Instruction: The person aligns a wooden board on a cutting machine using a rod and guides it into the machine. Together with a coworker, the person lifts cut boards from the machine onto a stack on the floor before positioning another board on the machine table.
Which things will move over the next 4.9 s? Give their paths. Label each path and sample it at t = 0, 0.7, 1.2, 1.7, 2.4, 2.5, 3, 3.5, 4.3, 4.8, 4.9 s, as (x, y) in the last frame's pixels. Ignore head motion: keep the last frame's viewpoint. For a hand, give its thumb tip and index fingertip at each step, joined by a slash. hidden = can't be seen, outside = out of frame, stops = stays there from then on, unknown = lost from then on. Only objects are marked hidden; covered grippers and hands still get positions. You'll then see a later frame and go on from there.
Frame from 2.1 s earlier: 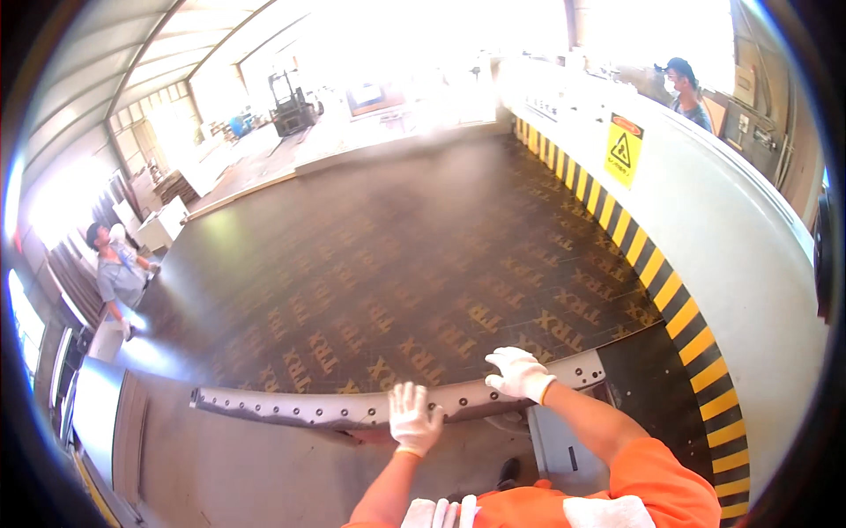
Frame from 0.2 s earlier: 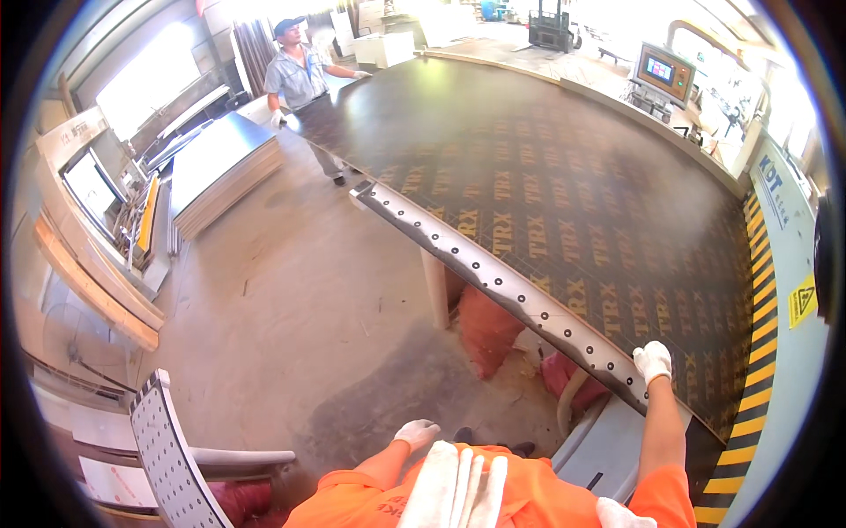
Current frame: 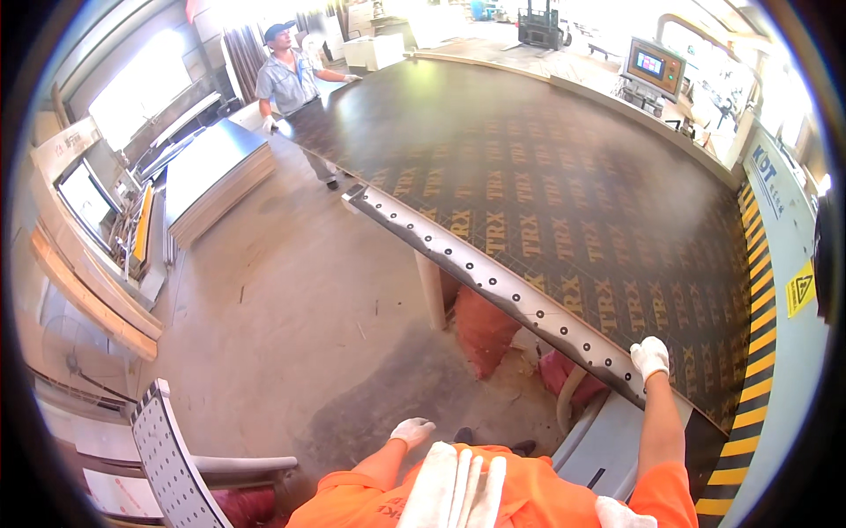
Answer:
dark TRX plywood board: (522, 178) (534, 179) (509, 178) (510, 175) (562, 199) (571, 200) (594, 204) (604, 212) (608, 237) (619, 242) (614, 234)
left hand: (433, 425)/(429, 424) (430, 430)/(427, 431) (431, 431)/(427, 430) (434, 434)/(431, 434) (465, 437)/(458, 438) (477, 435)/(469, 436) (510, 426)/(502, 427) (558, 423)/(547, 423) (644, 443)/(631, 438) (651, 416)/(652, 419) (654, 405)/(656, 403)
right hand: (637, 348)/(644, 351) (637, 349)/(643, 353) (639, 347)/(645, 352) (641, 346)/(647, 352) (666, 328)/(678, 318) (673, 328)/(685, 318) (682, 341)/(694, 331) (724, 384)/(734, 382) (730, 409)/(733, 404) (692, 374)/(682, 374) (677, 368)/(668, 369)

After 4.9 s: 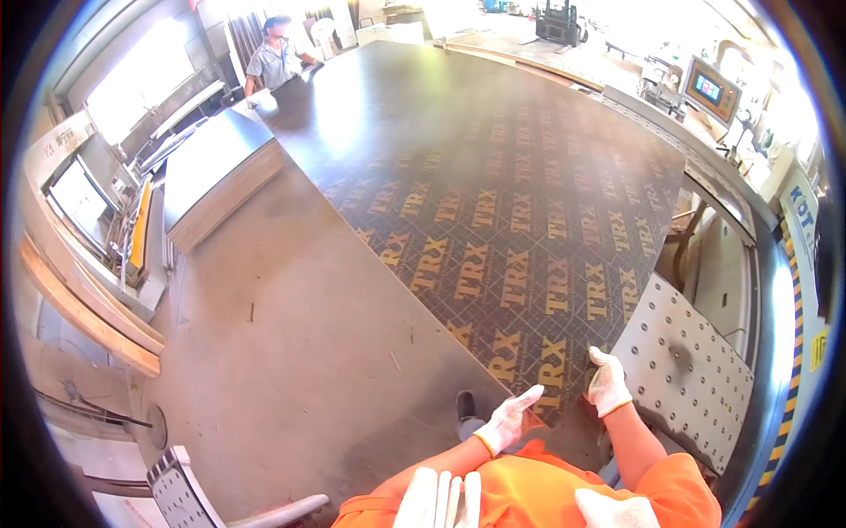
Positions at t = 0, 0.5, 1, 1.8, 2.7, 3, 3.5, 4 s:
dark TRX plywood board: (469, 172) (389, 122) (338, 101) (330, 74) (361, 63) (376, 75) (356, 68) (327, 83)
left hand: (538, 389)/(549, 389) (390, 304)/(392, 312) (293, 228)/(299, 230) (267, 214)/(269, 220) (244, 196)/(247, 223) (246, 192)/(243, 223) (271, 205)/(263, 229) (280, 190)/(271, 217)
right hand: (591, 347)/(579, 348) (468, 262)/(457, 266) (431, 161)/(422, 165) (461, 104)/(456, 106) (458, 154)/(455, 157) (459, 174)/(456, 183) (471, 146)/(471, 155) (371, 130)/(388, 115)

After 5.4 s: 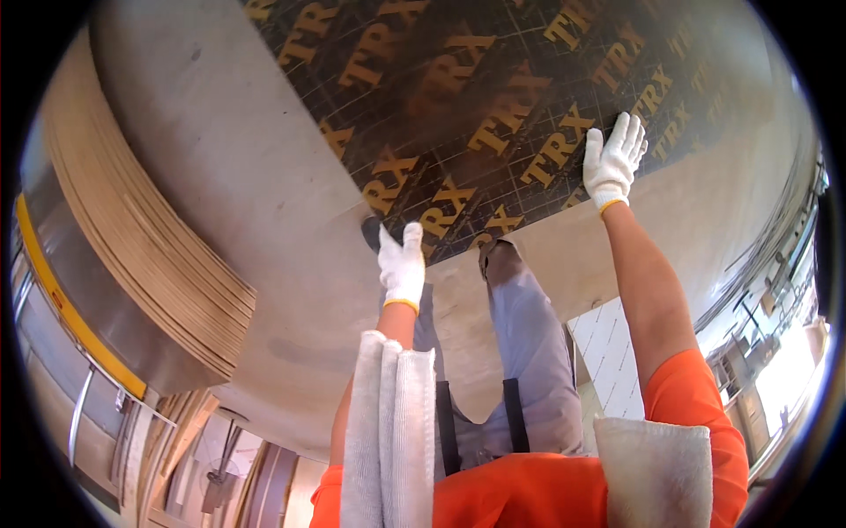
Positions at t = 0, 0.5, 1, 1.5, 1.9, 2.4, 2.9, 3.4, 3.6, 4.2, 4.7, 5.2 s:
left hand: (414, 224)/(381, 227) (337, 365)/(315, 340) (319, 423)/(313, 406) (245, 418)/(247, 400) (264, 439)/(263, 429) (258, 444)/(255, 436) (247, 443)/(244, 433) (242, 441)/(241, 432) (241, 441)/(239, 432) (230, 437)/(229, 429) (222, 428)/(223, 421) (194, 409)/(197, 403)
right hand: (592, 131)/(626, 114) (537, 383)/(553, 366) (465, 465)/(478, 433) (428, 456)/(432, 449) (329, 487)/(333, 473) (371, 470)/(374, 465) (302, 476)/(305, 467) (306, 480)/(311, 473) (294, 479)/(299, 471) (293, 466)/(298, 459) (250, 463)/(254, 453) (250, 458)/(256, 449)

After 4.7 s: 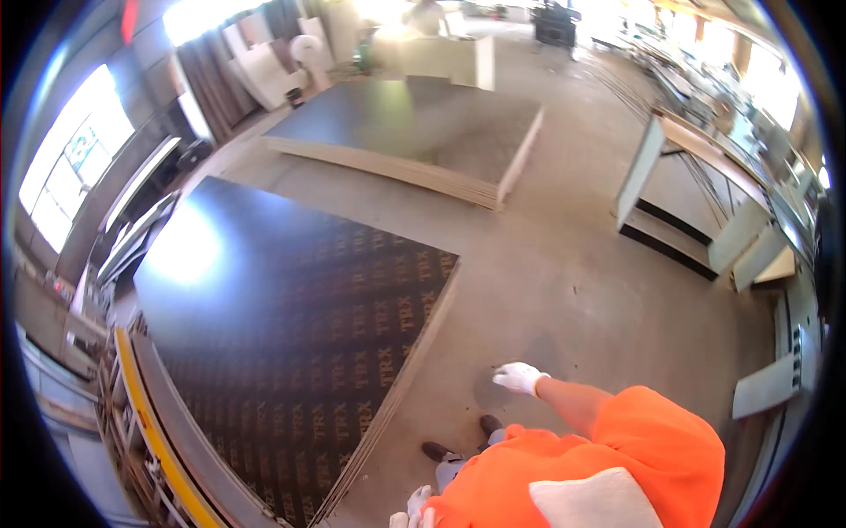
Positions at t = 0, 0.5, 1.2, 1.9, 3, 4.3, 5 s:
dark TRX plywood board: (284, 310) (284, 310) (284, 310) (284, 310) (284, 310) (318, 311) (300, 336)
left hand: (430, 488)/(429, 490) (373, 483)/(377, 486) (384, 482)/(385, 485) (389, 486)/(387, 487) (390, 464)/(388, 469) (437, 439)/(437, 451) (375, 457)/(380, 464)
right hand: (497, 385)/(497, 378) (496, 411)/(498, 408) (484, 408)/(485, 402) (488, 403)/(491, 398) (484, 372)/(484, 375) (453, 273)/(461, 260) (409, 374)/(408, 379)

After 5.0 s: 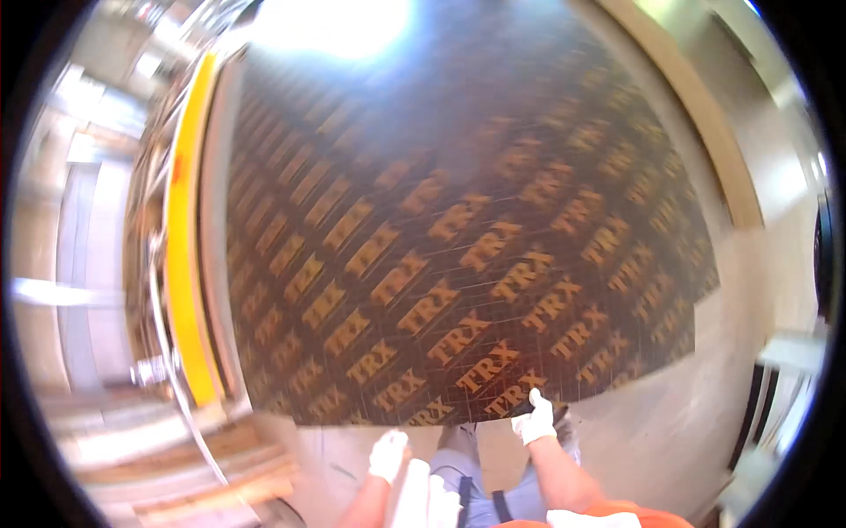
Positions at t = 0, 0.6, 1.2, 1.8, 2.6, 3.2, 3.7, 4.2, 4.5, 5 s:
dark TRX plywood board: (443, 198) (373, 214) (423, 146) (426, 188) (367, 280) (505, 339) (538, 434) (487, 518) outside outside
left hand: (403, 440)/(400, 440) (311, 385)/(327, 382) (305, 380)/(323, 376) (326, 394)/(341, 393) (326, 414)/(335, 413) (335, 439)/(349, 432) (358, 457)/(370, 457) (318, 484)/(334, 483) (322, 507)/(333, 504) (322, 518)/(332, 517)
right hand: (528, 388)/(520, 388) (552, 388)/(538, 382) (539, 388)/(532, 384) (534, 428)/(534, 422) (521, 458)/(504, 451) (523, 500)/(512, 491) outside outside outside outside

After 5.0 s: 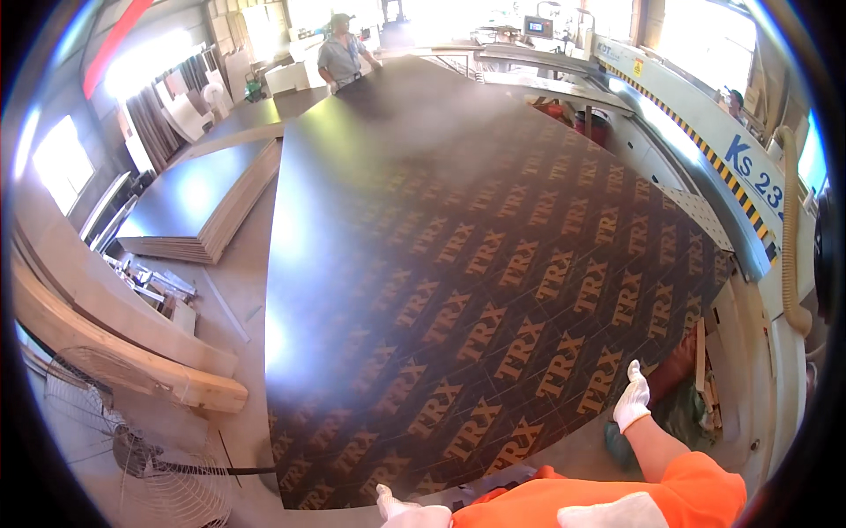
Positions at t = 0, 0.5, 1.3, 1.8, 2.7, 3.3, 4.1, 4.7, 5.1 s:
dark TRX plywood board: (456, 231) (532, 236) (597, 238) (583, 218) (596, 156) (578, 136) (581, 152) (584, 156) (589, 158)
left hand: (367, 497)/(382, 490) (401, 503)/(413, 499) (496, 489)/(477, 478) (490, 463)/(480, 444) (504, 279)/(492, 257) (548, 235)/(532, 216) (566, 216)/(553, 201) (579, 215)/(565, 203) (582, 216)/(567, 204)
right hand: (636, 361)/(625, 375) (684, 366)/(672, 375) (656, 416)/(667, 395) (631, 416)/(641, 396) (627, 272)/(634, 260) (634, 238)/(645, 231) (647, 223)/(655, 219) (657, 224)/(665, 222) (659, 224)/(666, 221)

